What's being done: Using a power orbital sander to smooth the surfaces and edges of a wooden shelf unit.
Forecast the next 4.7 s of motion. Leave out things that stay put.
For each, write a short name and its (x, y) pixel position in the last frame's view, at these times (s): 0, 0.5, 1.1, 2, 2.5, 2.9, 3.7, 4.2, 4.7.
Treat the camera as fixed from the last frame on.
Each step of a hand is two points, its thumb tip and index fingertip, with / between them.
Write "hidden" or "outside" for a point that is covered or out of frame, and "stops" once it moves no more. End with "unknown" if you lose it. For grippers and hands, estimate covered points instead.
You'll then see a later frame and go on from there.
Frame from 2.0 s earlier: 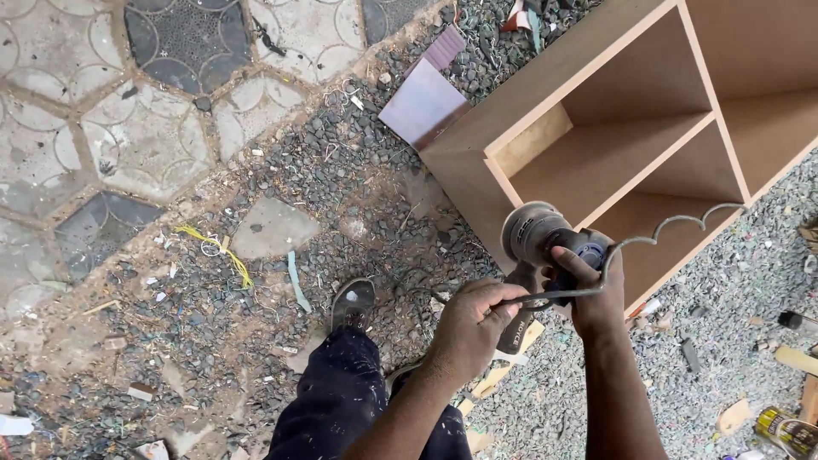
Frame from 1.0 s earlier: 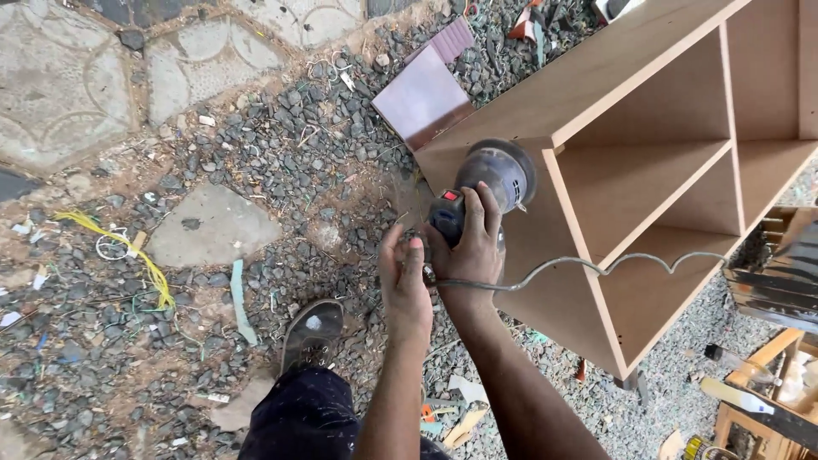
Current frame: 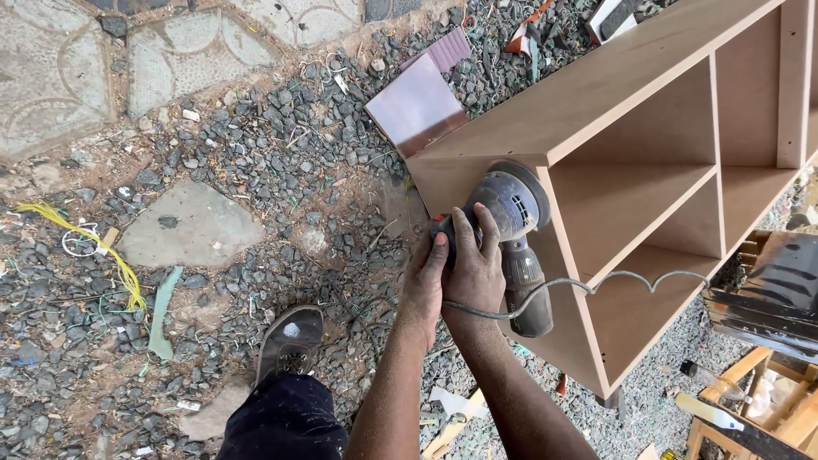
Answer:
blue-grey orbital sander: (498, 215) (473, 205) (443, 200) (416, 180) (469, 205) (532, 265) (649, 455) outside (692, 431)
grey power cord: (518, 310) (507, 295) (499, 274) (491, 249) (516, 283) (566, 349) outside outside outside
left hand: (450, 224)/(440, 210) (424, 208)/(421, 209) (396, 216)/(408, 222) (367, 186)/(387, 196) (414, 221)/(429, 227) (505, 278)/(465, 265) outside outside outside
right hand: (440, 244)/(455, 211) (425, 242)/(432, 203) (402, 231)/(401, 204) (374, 207)/(377, 188) (411, 228)/(424, 206) (468, 297)/(483, 261) outside/(635, 451) outside/(678, 456) (689, 454)/(695, 430)

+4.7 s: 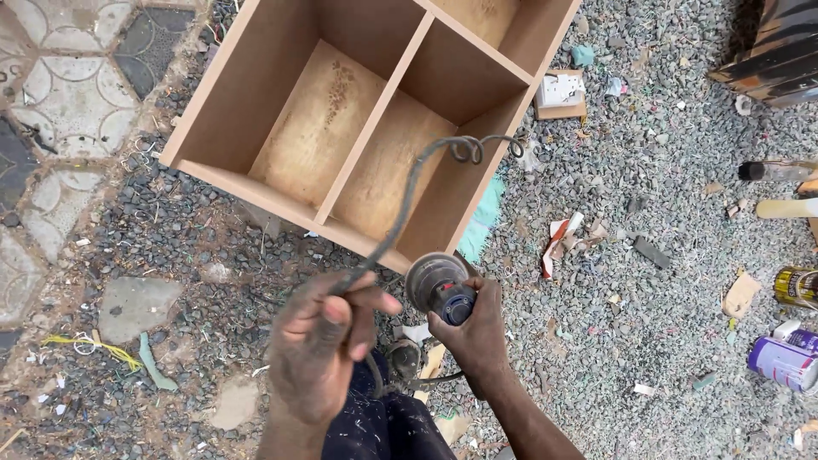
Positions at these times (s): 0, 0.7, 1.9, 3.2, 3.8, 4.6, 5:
blue-grey orbital sander: (444, 290) (462, 236) (466, 255) (501, 160) (440, 256) (593, 18) (566, 80)
grey power cord: (396, 230) (667, 258) (619, 312) (633, 210) (590, 294) (740, 25) (715, 76)
left hand: (346, 311)/(381, 286) (692, 297)/(688, 296) (456, 305)/(442, 295) (541, 186)/(500, 169) (444, 273)/(425, 269) outside (601, 71)/(565, 69)
right hand: (426, 314)/(464, 285) (451, 257)/(479, 227) (472, 283)/(474, 236) (501, 170)/(516, 130) (436, 277)/(440, 244) (598, 36)/outside (575, 104)/(572, 55)

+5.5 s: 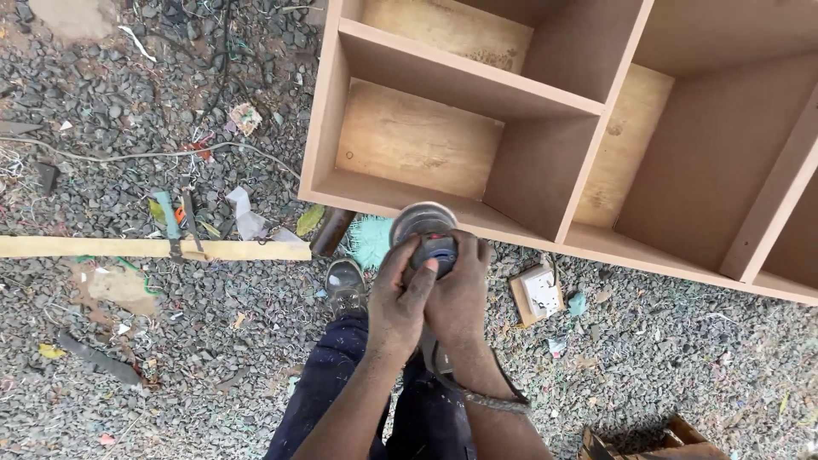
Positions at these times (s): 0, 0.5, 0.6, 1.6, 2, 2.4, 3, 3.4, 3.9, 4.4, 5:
blue-grey orbital sander: (427, 240) (413, 231) (463, 239) (680, 273) (646, 256) (657, 281) (560, 283) (471, 266) (437, 245) (639, 269) (774, 299)
grey power cord: (486, 401) (457, 397) (494, 400) (747, 400) (720, 370) (716, 410) (618, 410) (513, 403) (455, 393) (661, 388) (815, 402)
left hand: (430, 258)/(424, 233) (408, 244)/(408, 225) (467, 249)/(465, 230) (726, 277)/(700, 264) (689, 253)/(651, 241) (696, 301)/(661, 277) (583, 319)/(557, 291) (488, 314)/(467, 281) (447, 288)/(421, 251) (661, 282)/(633, 253) (808, 318)/(784, 294)
right hand: (411, 267)/(443, 240) (401, 253)/(424, 227) (453, 259)/(480, 239) (690, 279)/(714, 270) (633, 253)/(651, 236) (643, 300)/(668, 278) (550, 325)/(563, 291) (455, 321)/(475, 281) (409, 293)/(442, 257) (637, 283)/(654, 263) (789, 322)/(806, 309)

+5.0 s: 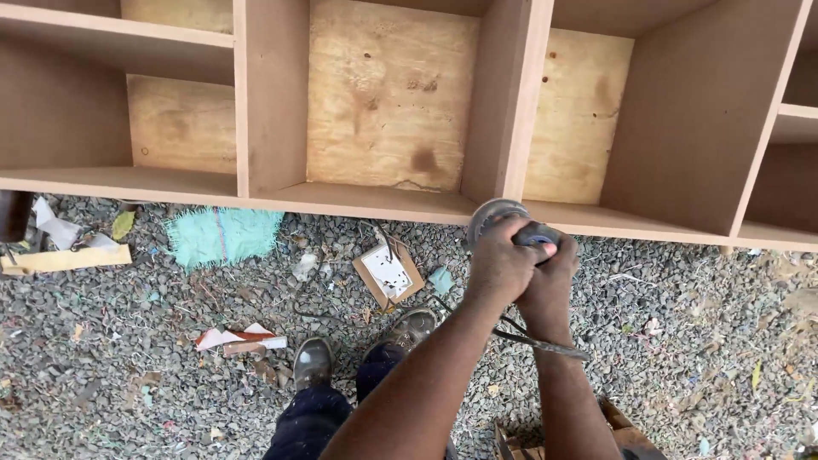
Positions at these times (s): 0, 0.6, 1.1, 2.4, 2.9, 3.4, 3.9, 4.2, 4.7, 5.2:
blue-grey orbital sander: (511, 230) (409, 231) (244, 241) (575, 222) (629, 234) (495, 231) (551, 235) (659, 242) (673, 247) (559, 238)
grey power cord: (550, 348) (468, 370) (301, 390) (646, 376) (688, 380) (543, 388) (591, 391) (701, 389) (719, 384) (612, 386)
left hand: (552, 247)/(536, 223) (443, 237)/(428, 219) (246, 260)/(251, 238) (609, 241)/(582, 217) (682, 244)/(654, 225) (511, 243)/(495, 225) (565, 259)/(538, 233) (681, 244)/(646, 232) (480, 219)/(463, 220) (489, 182)/(466, 212)
right hand: (513, 253)/(544, 236) (413, 247)/(443, 227) (245, 268)/(262, 239) (568, 246)/(598, 232) (632, 253)/(671, 244) (478, 259)/(508, 233) (542, 254)/(560, 241) (642, 258)/(677, 244) (656, 263)/(702, 250) (537, 266)/(569, 236)

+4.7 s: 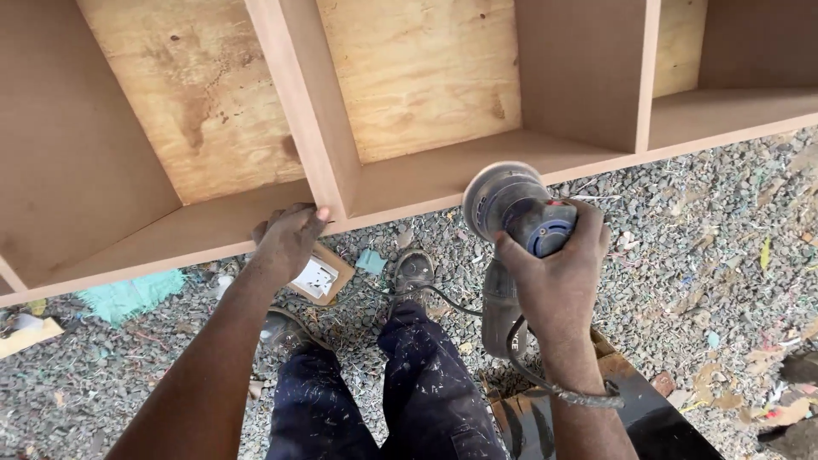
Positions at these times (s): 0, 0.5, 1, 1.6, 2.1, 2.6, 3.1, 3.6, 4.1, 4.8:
blue-grey orbital sander: (521, 217) (373, 248) (509, 229) (390, 257) (414, 255) (729, 165) (579, 194) (642, 185) (520, 156) (548, 188)
grey power cord: (575, 397) (442, 430) (567, 392) (466, 392) (479, 400) (780, 336) (626, 367) (701, 356) (646, 231) (637, 347)
left hand: (330, 221)/(324, 221) (294, 188)/(320, 213) (343, 217)/(337, 218) (297, 198)/(308, 183) (416, 272)/(406, 238) (804, 174)/(747, 153) (606, 211)/(569, 197) (702, 183)/(629, 184) (512, 143)/(510, 162) (553, 214)/(518, 189)
right hand: (499, 247)/(562, 210) (345, 295)/(388, 239) (488, 258)/(551, 225) (370, 287)/(425, 245) (403, 288)/(418, 246) (730, 185)/(767, 160) (558, 229)/(575, 188) (620, 216)/(633, 179) (497, 168)/(511, 132) (538, 224)/(562, 183)

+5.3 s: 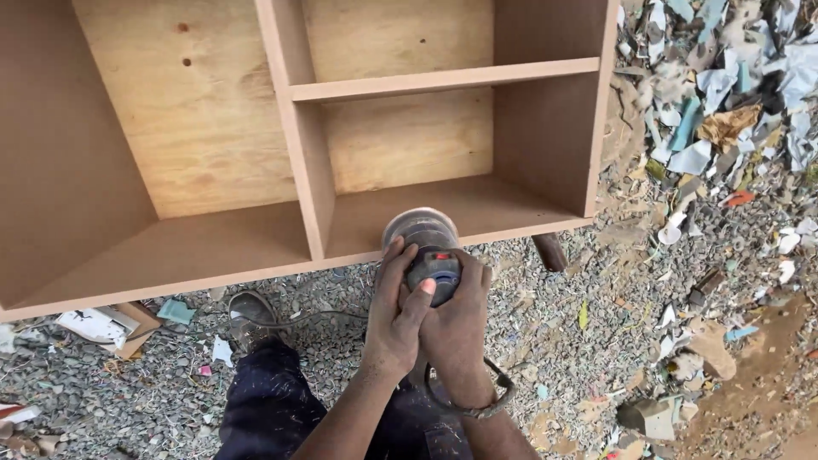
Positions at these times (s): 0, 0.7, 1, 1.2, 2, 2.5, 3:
blue-grey orbital sander: (426, 256) (531, 229) (444, 239) (449, 233) (603, 242) (640, 189) (533, 257)
grey power cord: (476, 411) (543, 374) (466, 390) (486, 384) (539, 376) (471, 278) (471, 278)
left hand: (426, 281)/(414, 245) (548, 239)/(522, 211) (477, 251)/(432, 225) (493, 245)/(427, 221) (647, 279)/(610, 239) (663, 204)/(641, 177) (580, 279)/(547, 256)
right hand: (400, 281)/(448, 253) (507, 243)/(559, 226) (427, 270)/(457, 229) (442, 289)/(471, 234) (563, 382)/(564, 413) (686, 195)/(676, 181) (566, 277)/(558, 259)

